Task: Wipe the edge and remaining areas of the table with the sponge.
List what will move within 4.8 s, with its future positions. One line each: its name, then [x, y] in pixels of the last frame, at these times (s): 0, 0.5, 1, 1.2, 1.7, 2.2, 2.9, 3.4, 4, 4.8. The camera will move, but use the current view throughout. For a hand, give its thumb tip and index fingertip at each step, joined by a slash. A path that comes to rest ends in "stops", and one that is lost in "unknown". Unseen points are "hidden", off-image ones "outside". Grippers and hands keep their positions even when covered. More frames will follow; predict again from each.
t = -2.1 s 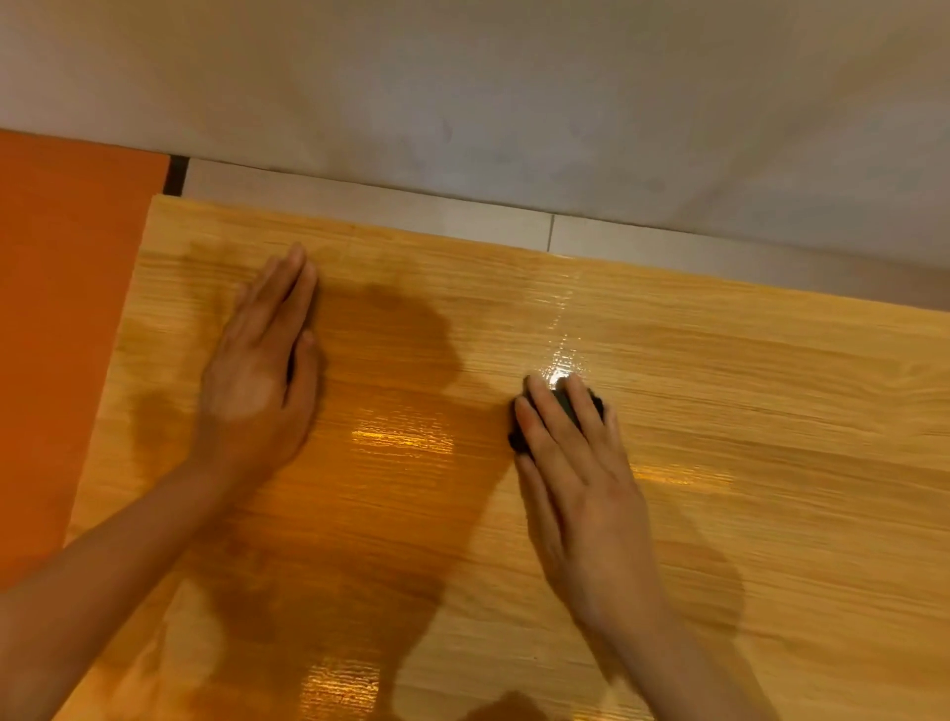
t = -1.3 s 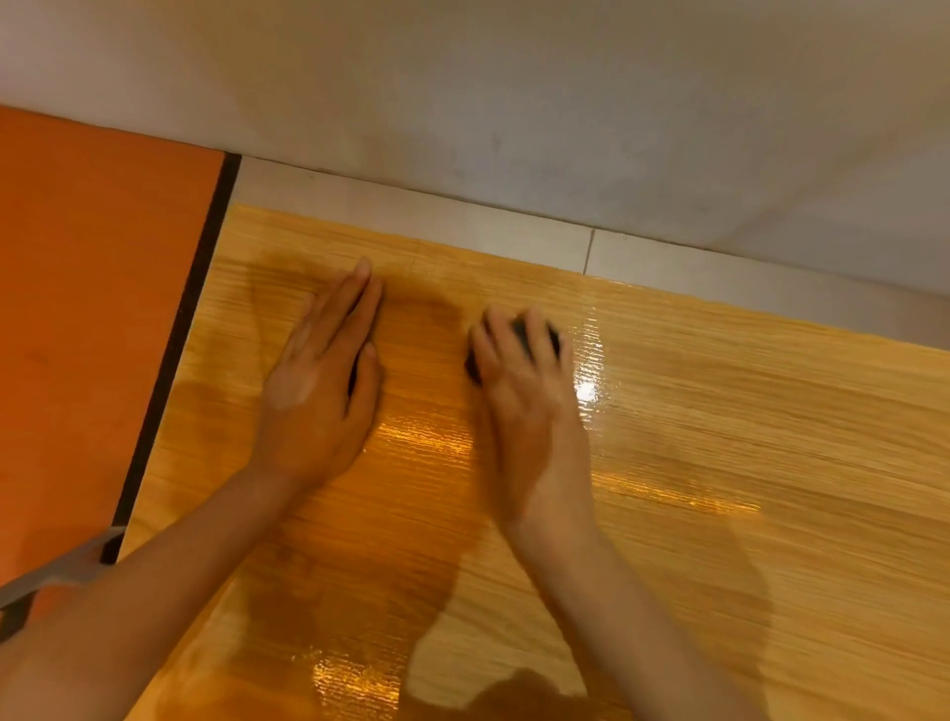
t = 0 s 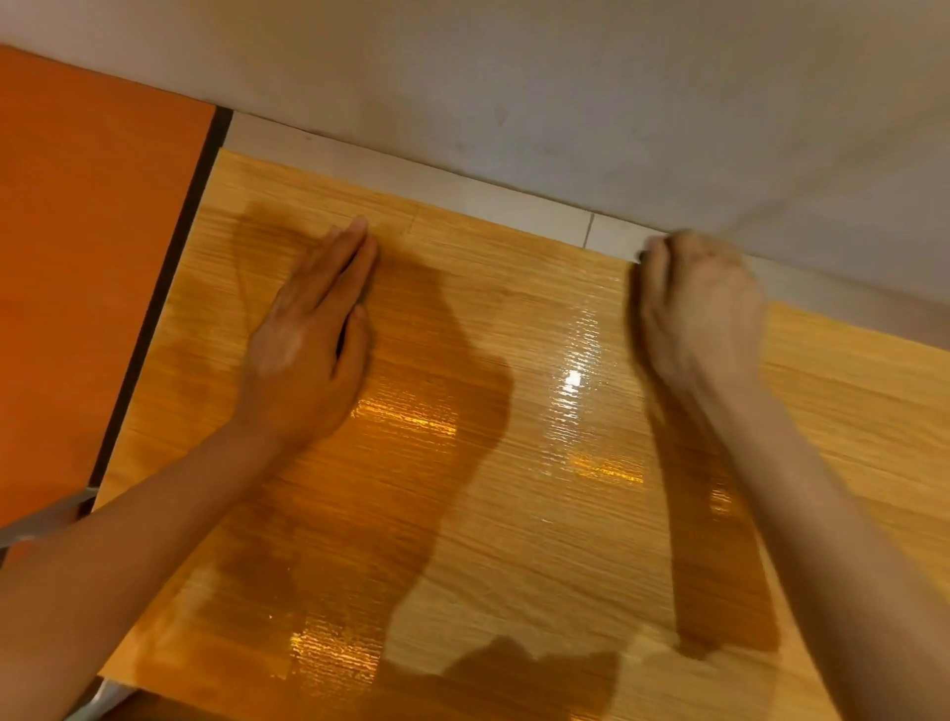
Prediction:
black sponge: [668, 259] [531, 224] [418, 193] [419, 195] [422, 198] [346, 238] [273, 280] [363, 210] [234, 147] [196, 194]
left hand: [359, 301]/[359, 237] [358, 300]/[362, 233] [240, 356]/[240, 287] [242, 363]/[233, 291] [241, 356]/[235, 284] [237, 353]/[236, 281] [232, 356]/[233, 284] [216, 416]/[200, 344] [217, 411]/[198, 347] [229, 410]/[202, 343]
right hand: [665, 234]/[671, 257] [508, 204]/[525, 228] [391, 155]/[420, 201] [271, 131]/[297, 156] [403, 191]/[425, 156] [330, 260]/[345, 208] [251, 311]/[256, 254] [355, 231]/[349, 183] [206, 134]/[202, 144] [154, 217]/[174, 220]

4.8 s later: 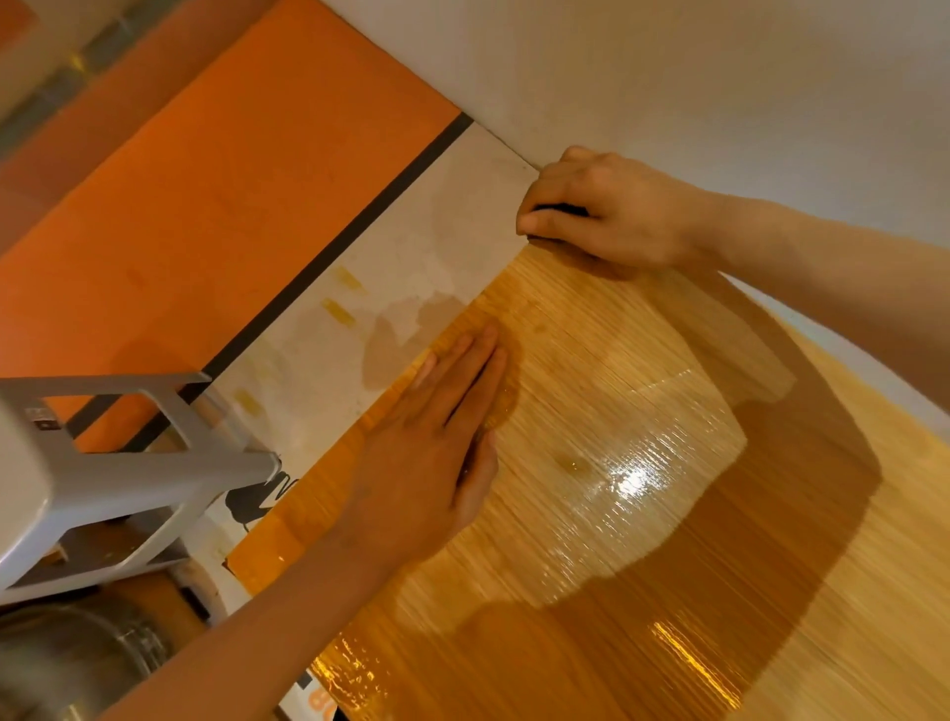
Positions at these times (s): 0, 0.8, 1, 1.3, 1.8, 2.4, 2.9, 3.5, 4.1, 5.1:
black sponge: [561, 214] [460, 308] [548, 236] [614, 306] [631, 282] [558, 307] [449, 351] [462, 332] [485, 427] [621, 391]
left hand: [493, 422]/[496, 347] [491, 419]/[490, 345] [494, 423]/[492, 348] [490, 423]/[491, 349] [410, 493]/[393, 417] [399, 496]/[391, 420] [399, 498]/[390, 420] [396, 494]/[385, 416] stops
right hand: [522, 221]/[516, 224] [423, 291]/[447, 312] [533, 246]/[512, 220] [612, 331]/[593, 275] [621, 303]/[616, 246] [537, 327]/[537, 281] [440, 374]/[420, 337] [410, 326]/[435, 331] [475, 467]/[457, 403] [600, 393]/[606, 342]

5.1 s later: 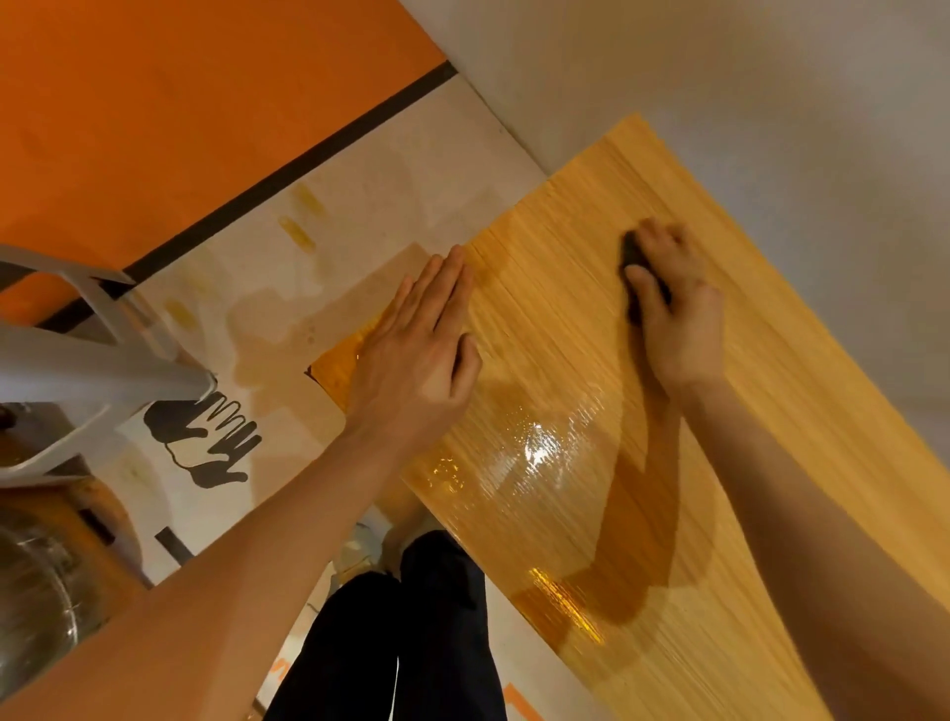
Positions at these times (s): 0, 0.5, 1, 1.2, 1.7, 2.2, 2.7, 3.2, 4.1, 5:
black sponge: [647, 271] [687, 352] [641, 325] [501, 368] [458, 333] [426, 297] [445, 274] [450, 267] [400, 344] [459, 321]
left hand: [466, 329]/[458, 260] [466, 328]/[458, 259] [459, 339]/[454, 272] [415, 378]/[388, 313] [409, 376]/[382, 310] [407, 375]/[375, 309] [363, 400]/[319, 338] [367, 398]/[324, 337] [352, 426]/[299, 373] [351, 447]/[312, 387]
right hand: [634, 268]/[639, 234] [676, 347]/[686, 315] [632, 326]/[641, 290] [478, 390]/[479, 341] [443, 359]/[431, 318] [417, 316]/[402, 277] [410, 265]/[420, 273] [416, 242]/[436, 268] [392, 349]/[376, 294] [448, 321]/[457, 274]

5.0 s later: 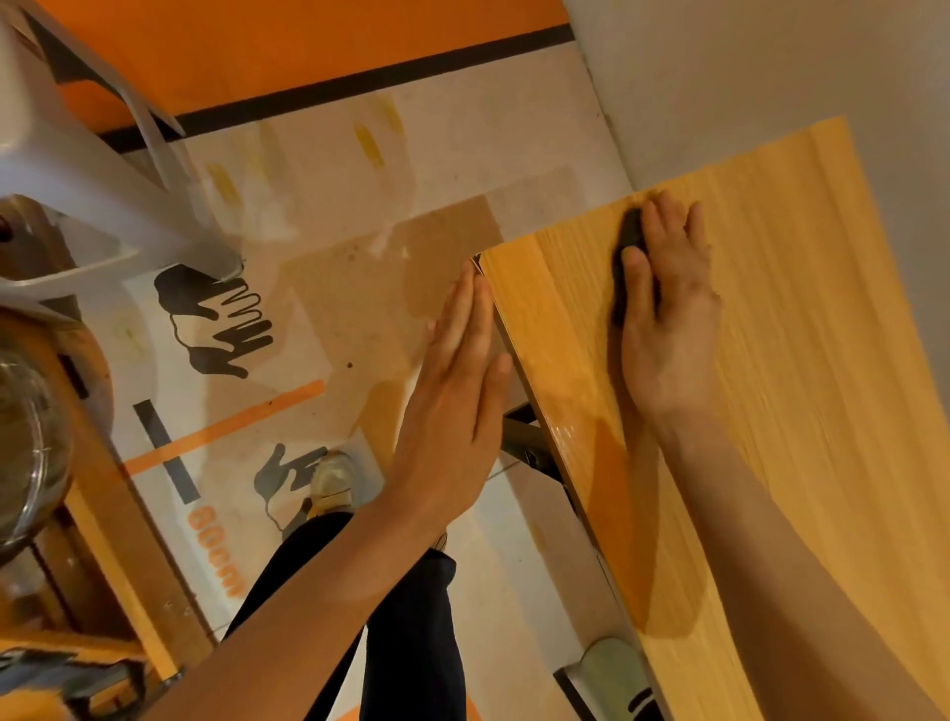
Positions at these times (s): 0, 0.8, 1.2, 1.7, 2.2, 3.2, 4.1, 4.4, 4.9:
black sponge: [641, 260] [720, 324] [672, 389] [620, 505] [539, 356] [541, 364] [736, 588] [700, 513] [664, 456]
left hand: [499, 352]/[479, 277] [517, 350]/[472, 274] [515, 345]/[471, 273] [505, 328]/[443, 254] [473, 305]/[467, 244] [462, 365]/[464, 281] [721, 558]/[706, 481] [690, 479]/[696, 400] [651, 424]/[665, 387]
right hand: [639, 254]/[653, 211] [723, 319]/[744, 274] [673, 394]/[679, 336] [601, 512]/[641, 444] [532, 385]/[554, 322] [518, 394]/[540, 320] [790, 590]/[760, 547] [737, 551]/[739, 515] [708, 493]/[715, 462]

